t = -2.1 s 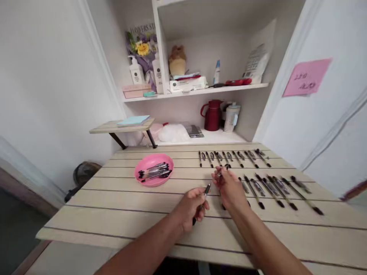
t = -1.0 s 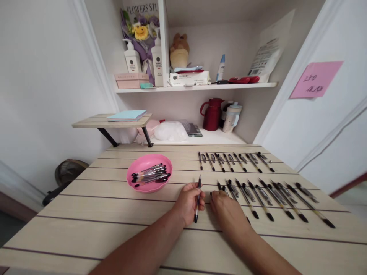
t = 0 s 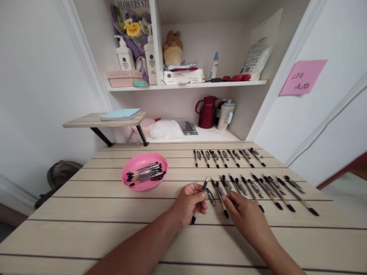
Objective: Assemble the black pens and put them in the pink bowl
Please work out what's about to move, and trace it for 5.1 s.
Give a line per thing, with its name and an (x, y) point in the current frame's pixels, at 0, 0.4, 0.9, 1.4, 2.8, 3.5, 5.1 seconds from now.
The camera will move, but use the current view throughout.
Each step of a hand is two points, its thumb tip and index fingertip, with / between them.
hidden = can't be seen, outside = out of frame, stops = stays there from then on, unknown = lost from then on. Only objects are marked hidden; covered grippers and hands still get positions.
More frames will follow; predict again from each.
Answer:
black pen: (200, 200) (201, 203) (200, 203) (200, 195) (198, 197) (199, 199) (209, 200)
left hand: (208, 196)/(203, 191) (211, 200)/(205, 194) (207, 194)/(205, 194) (205, 189)/(205, 194) (202, 193)/(202, 194) (203, 196)/(202, 194) (196, 185)/(196, 179)
right hand: (223, 198)/(229, 210) (209, 180)/(210, 186) (208, 177)/(208, 184) (205, 173)/(207, 179) (223, 211)/(222, 214) (219, 208)/(217, 205) (242, 223)/(240, 226)

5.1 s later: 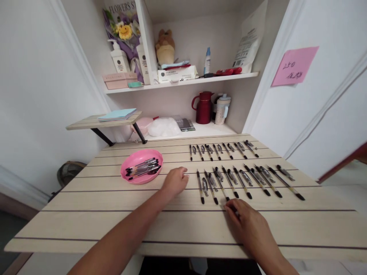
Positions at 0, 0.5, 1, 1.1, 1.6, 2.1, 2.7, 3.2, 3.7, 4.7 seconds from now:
black pen: hidden hidden (147, 156) (159, 158) (193, 174) (191, 184) (188, 182) stops
clear pen cap: hidden hidden (152, 153) (164, 151) (199, 165) (205, 163) (204, 166) stops
left hand: (188, 176)/(188, 172) (142, 168)/(144, 168) (145, 161)/(147, 162) (157, 163)/(160, 163) (195, 178)/(194, 181) (195, 179)/(201, 180) (193, 177)/(197, 179) stops
right hand: (228, 208)/(227, 211) (220, 214)/(220, 215) (220, 211)/(221, 214) (215, 204)/(215, 205) (193, 163)/(197, 171) (206, 157)/(205, 164) (195, 165)/(198, 172) (195, 164)/(195, 170) (195, 165)/(197, 172) (194, 167)/(196, 173)

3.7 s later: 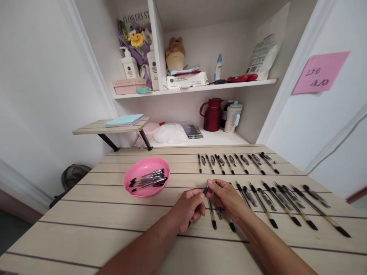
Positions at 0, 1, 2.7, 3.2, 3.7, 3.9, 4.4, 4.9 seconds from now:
black pen: (200, 203) (199, 204) (186, 189) stops
clear pen cap: (218, 183) (217, 185) (196, 152) (188, 161) (189, 166) (192, 171) (191, 165) (190, 160)
left hand: (206, 194)/(210, 198) (206, 194)/(209, 198) (186, 176)/(191, 176) stops
right hand: (208, 181)/(210, 189) (206, 183)/(209, 190) (192, 156)/(195, 157) (188, 166)/(190, 166) (191, 175)/(189, 171) (199, 175)/(194, 171) (194, 176)/(195, 177) (194, 166)/(195, 167)

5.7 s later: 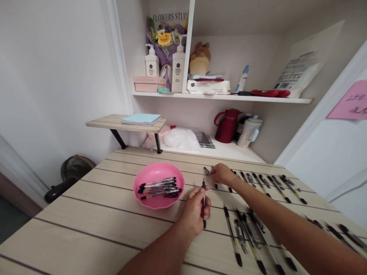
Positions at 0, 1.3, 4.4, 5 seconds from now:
black pen: (204, 204) (204, 204) (203, 175) (203, 175)
black pen: hidden hidden (197, 198) (225, 220)
clear pen cap: hidden hidden (212, 188) (239, 206)
left hand: (205, 188)/(209, 188) (206, 189)/(208, 189) (200, 197)/(200, 201) (235, 225)/(233, 223)
right hand: (215, 180)/(212, 178) (209, 174)/(211, 172) (273, 263)/(262, 249) (228, 200)/(221, 208)

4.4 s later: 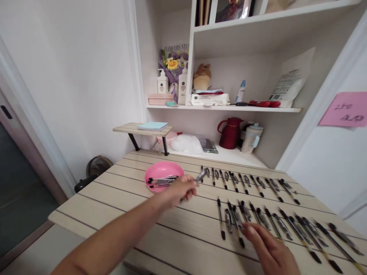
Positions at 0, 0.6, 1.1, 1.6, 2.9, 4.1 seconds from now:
black pen: (193, 186) (212, 201) (212, 202) (212, 205) (198, 222) (196, 226)
clear pen cap: (202, 175) (218, 188) (219, 189) (218, 191) (208, 194) (213, 203)
left hand: (195, 185)/(196, 189) (218, 203)/(220, 205) (217, 203)/(216, 211) (219, 207)/(216, 209) (203, 213)/(206, 209) (200, 215)/(204, 212)
right hand: (246, 233)/(243, 227) (215, 187)/(210, 194) (218, 188)/(212, 196) (215, 188)/(212, 198) (208, 193)/(211, 198) (222, 188)/(221, 192)

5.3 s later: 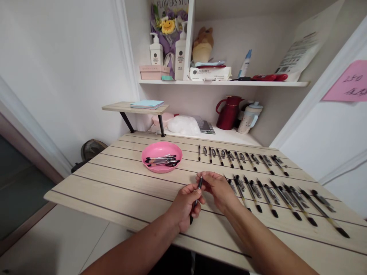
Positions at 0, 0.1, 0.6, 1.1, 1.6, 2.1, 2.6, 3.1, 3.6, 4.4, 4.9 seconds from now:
black pen: (196, 199) (196, 199) (195, 199) (194, 199) (194, 201) (199, 190) (203, 185) stops
left hand: (204, 190)/(203, 191) (204, 190)/(203, 191) (203, 190)/(202, 191) (201, 189)/(201, 190) (201, 190)/(203, 189) (203, 184)/(204, 187) (204, 180)/(202, 178) (203, 177)/(202, 178) (203, 178)/(203, 176) (164, 160)/(165, 157) (160, 167)/(163, 164)
right hand: (202, 171)/(200, 177) (201, 170)/(201, 179) (198, 173)/(200, 178) (197, 172)/(198, 176) (202, 166)/(203, 167) (216, 183)/(215, 182) (213, 187)/(213, 189) (212, 186)/(213, 188) (227, 189)/(225, 190) (225, 215)/(223, 214) (225, 215)/(222, 216)

